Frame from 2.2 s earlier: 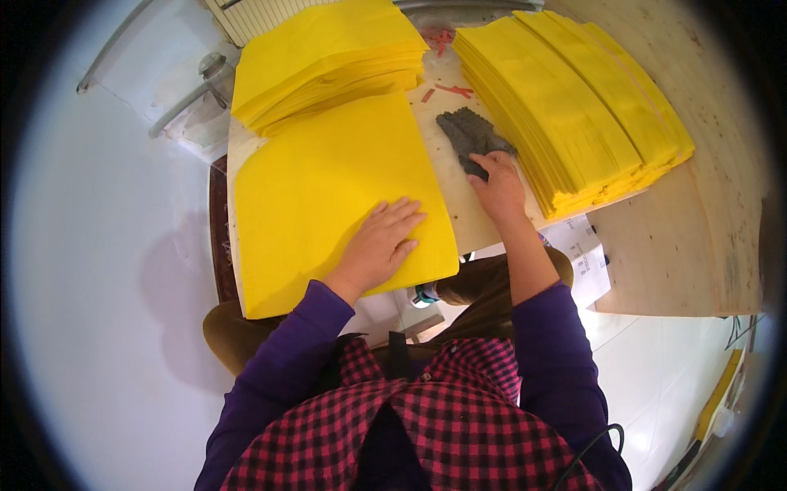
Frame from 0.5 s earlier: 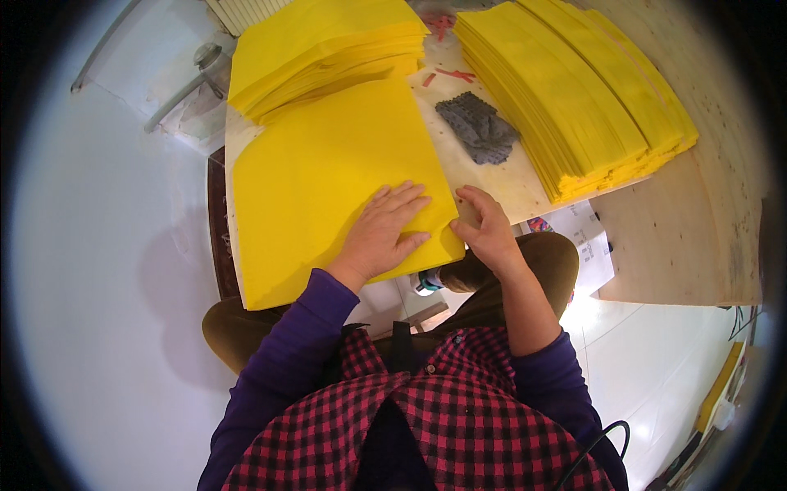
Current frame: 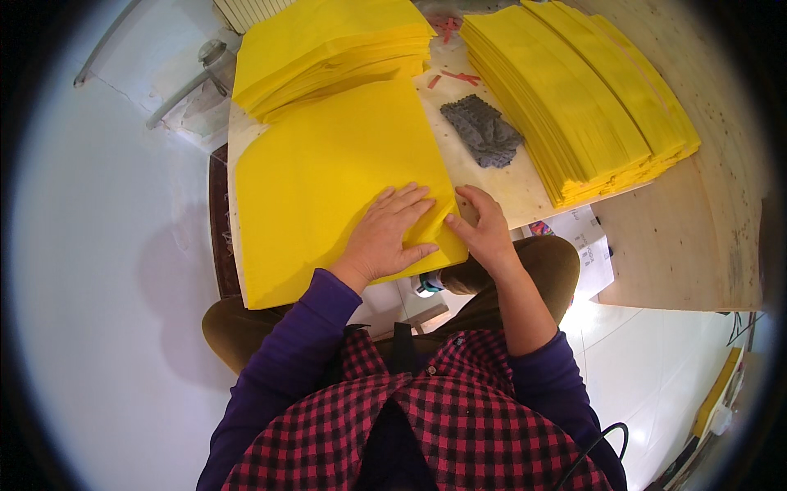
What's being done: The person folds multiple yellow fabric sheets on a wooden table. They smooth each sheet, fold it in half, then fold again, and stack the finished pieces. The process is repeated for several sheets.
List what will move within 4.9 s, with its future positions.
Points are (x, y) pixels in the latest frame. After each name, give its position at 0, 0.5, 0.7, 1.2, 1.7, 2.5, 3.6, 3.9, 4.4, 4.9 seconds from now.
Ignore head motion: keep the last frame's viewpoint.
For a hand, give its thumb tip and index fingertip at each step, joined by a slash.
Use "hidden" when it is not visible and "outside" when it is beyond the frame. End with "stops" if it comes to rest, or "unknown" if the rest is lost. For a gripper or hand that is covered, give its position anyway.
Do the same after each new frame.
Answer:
left hand: (433, 245)/(429, 201) (426, 235)/(429, 201) (424, 233)/(429, 200) (425, 236)/(430, 201) (427, 240)/(430, 200) (409, 216)/(406, 189) (412, 217)/(414, 190) (417, 224)/(422, 193) (420, 247)/(425, 189) (415, 244)/(426, 192)
right hand: (448, 220)/(460, 190) (450, 216)/(462, 191) (454, 217)/(463, 192) (461, 220)/(462, 188) (464, 218)/(457, 209) (480, 148)/(485, 145) (450, 219)/(454, 216) (447, 212)/(451, 209) (442, 206)/(448, 203) (440, 206)/(447, 203)

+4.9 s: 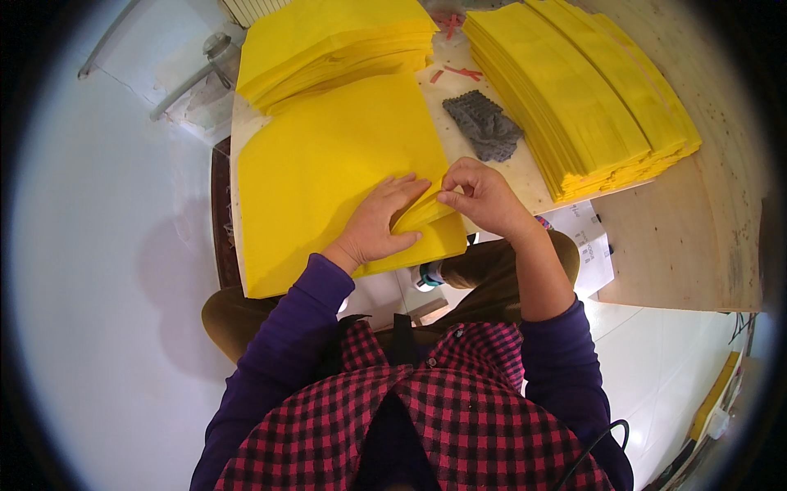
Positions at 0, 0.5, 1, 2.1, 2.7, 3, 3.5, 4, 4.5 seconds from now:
left hand: (416, 235)/(427, 184) (412, 228)/(425, 183) (405, 217)/(423, 183) (415, 224)/(422, 188) (412, 225)/(423, 186) (413, 227)/(424, 186) (412, 227)/(424, 186) (412, 220)/(422, 194) (407, 210)/(413, 198)
right hand: (440, 197)/(448, 195) (454, 189)/(454, 183) (459, 231)/(459, 220) (436, 194)/(446, 193) (437, 197)/(446, 196) (436, 203)/(442, 203) (435, 198)/(442, 201) (432, 192)/(433, 190) (460, 243)/(458, 227)

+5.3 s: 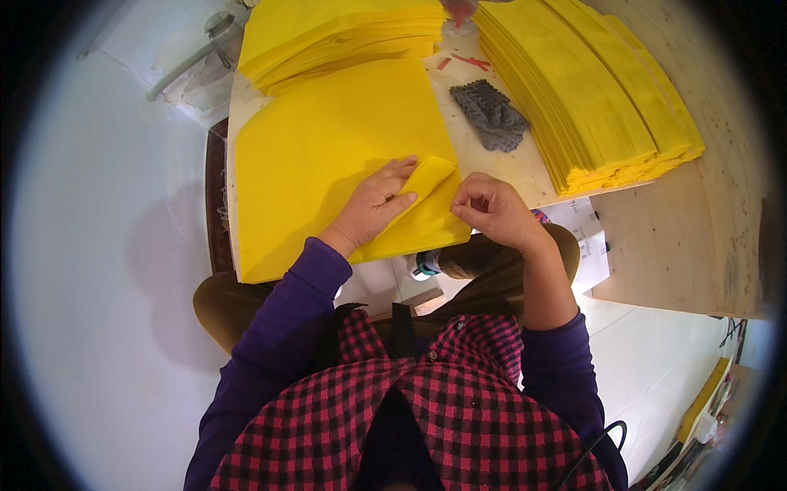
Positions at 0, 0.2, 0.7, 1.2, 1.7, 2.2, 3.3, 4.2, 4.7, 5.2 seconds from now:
right hand: (456, 210)/(458, 210) (456, 209)/(459, 208) (447, 194)/(451, 198) (443, 177)/(439, 178) (469, 194)/(468, 192) (459, 230)/(463, 225) (445, 206)/(444, 198) (457, 213)/(456, 205) (463, 208)/(451, 199) (465, 210)/(452, 204)

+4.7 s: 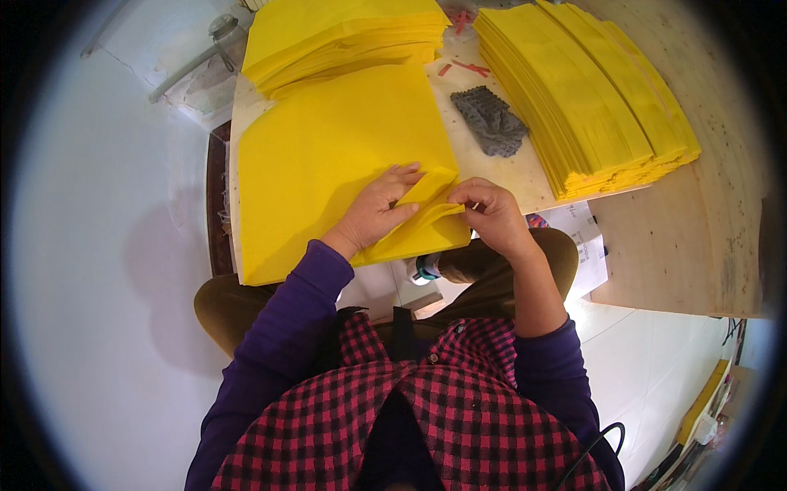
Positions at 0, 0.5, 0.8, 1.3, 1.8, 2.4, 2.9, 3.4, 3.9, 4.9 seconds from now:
bunch of yellow fabric sheets: (346, 157) (346, 157) (346, 157) (345, 157) (344, 154) (337, 157) (334, 163) (326, 174) stops
left hand: (417, 207)/(427, 189) (417, 207)/(424, 193) (417, 208)/(423, 193) (416, 207)/(420, 196) (417, 208)/(426, 193) (405, 223)/(418, 197) (259, 261)/(264, 232) (263, 241)/(240, 212) (268, 239)/(253, 209) (259, 238)/(255, 216)
right hand: (463, 212)/(451, 203) (465, 214)/(453, 208) (464, 213)/(451, 205) (457, 204)/(448, 197) (441, 187)/(439, 174) (457, 191)/(455, 180) (463, 194)/(462, 183) (467, 199)/(464, 169) (464, 197)/(468, 160) (458, 211)/(449, 192)

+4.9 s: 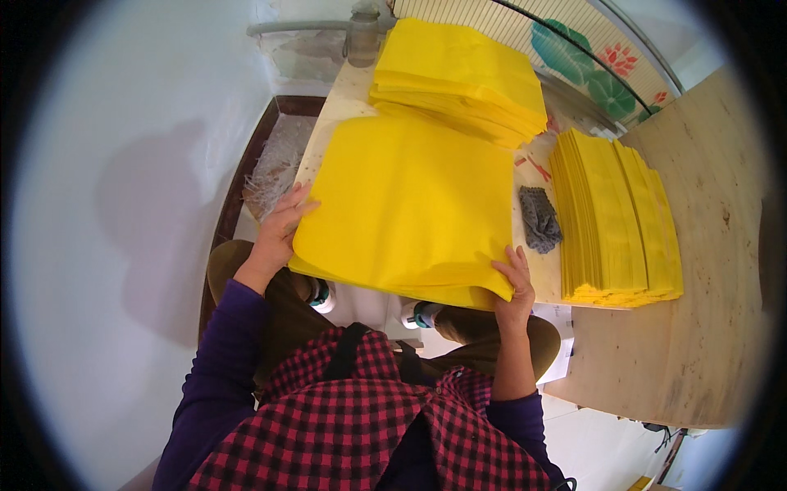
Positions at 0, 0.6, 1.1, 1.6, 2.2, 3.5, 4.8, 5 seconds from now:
bunch of yellow fabric sheets: (409, 200) (411, 198) (413, 187) stops
left hand: (310, 226)/(318, 203) (302, 212)/(310, 208) (307, 195)/(305, 206) (308, 202)/(301, 210) (308, 203)/(300, 209) (312, 206)/(302, 208) (452, 250)/(452, 218) (400, 227)/(395, 192)
right hand: (490, 280)/(493, 263) (499, 270)/(499, 263) (503, 242)/(500, 243) (500, 241)/(502, 245) (497, 244)/(510, 232) (380, 227)/(396, 188) (448, 234)/(480, 210) (450, 236)/(481, 213)

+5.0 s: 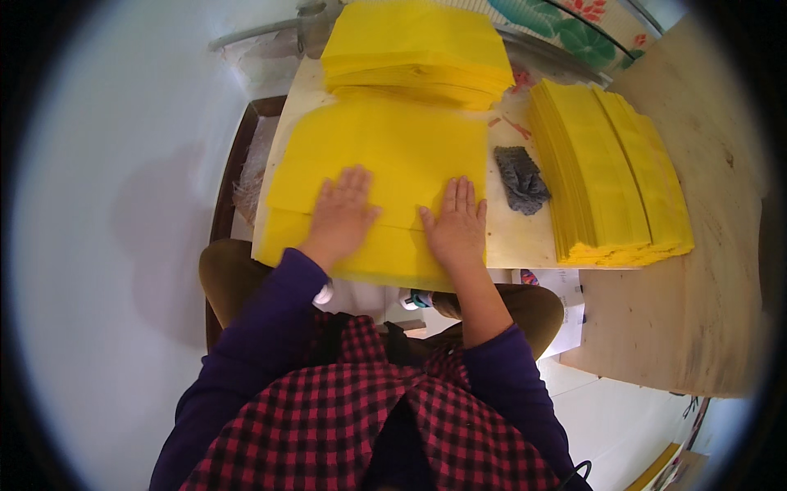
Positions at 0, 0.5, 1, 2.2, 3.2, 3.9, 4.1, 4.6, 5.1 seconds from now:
bunch of yellow fabric sheets: (384, 163) (384, 163) (384, 163) (376, 166) (385, 164) (382, 180) stops
left hand: (372, 207)/(362, 172) (335, 198)/(326, 165) (294, 204)/(281, 177) (275, 159)/(286, 158) (297, 138)/(298, 135) (292, 160)/(294, 154) (290, 164)/(294, 157) (284, 158)/(294, 155) (282, 148)/(292, 137)

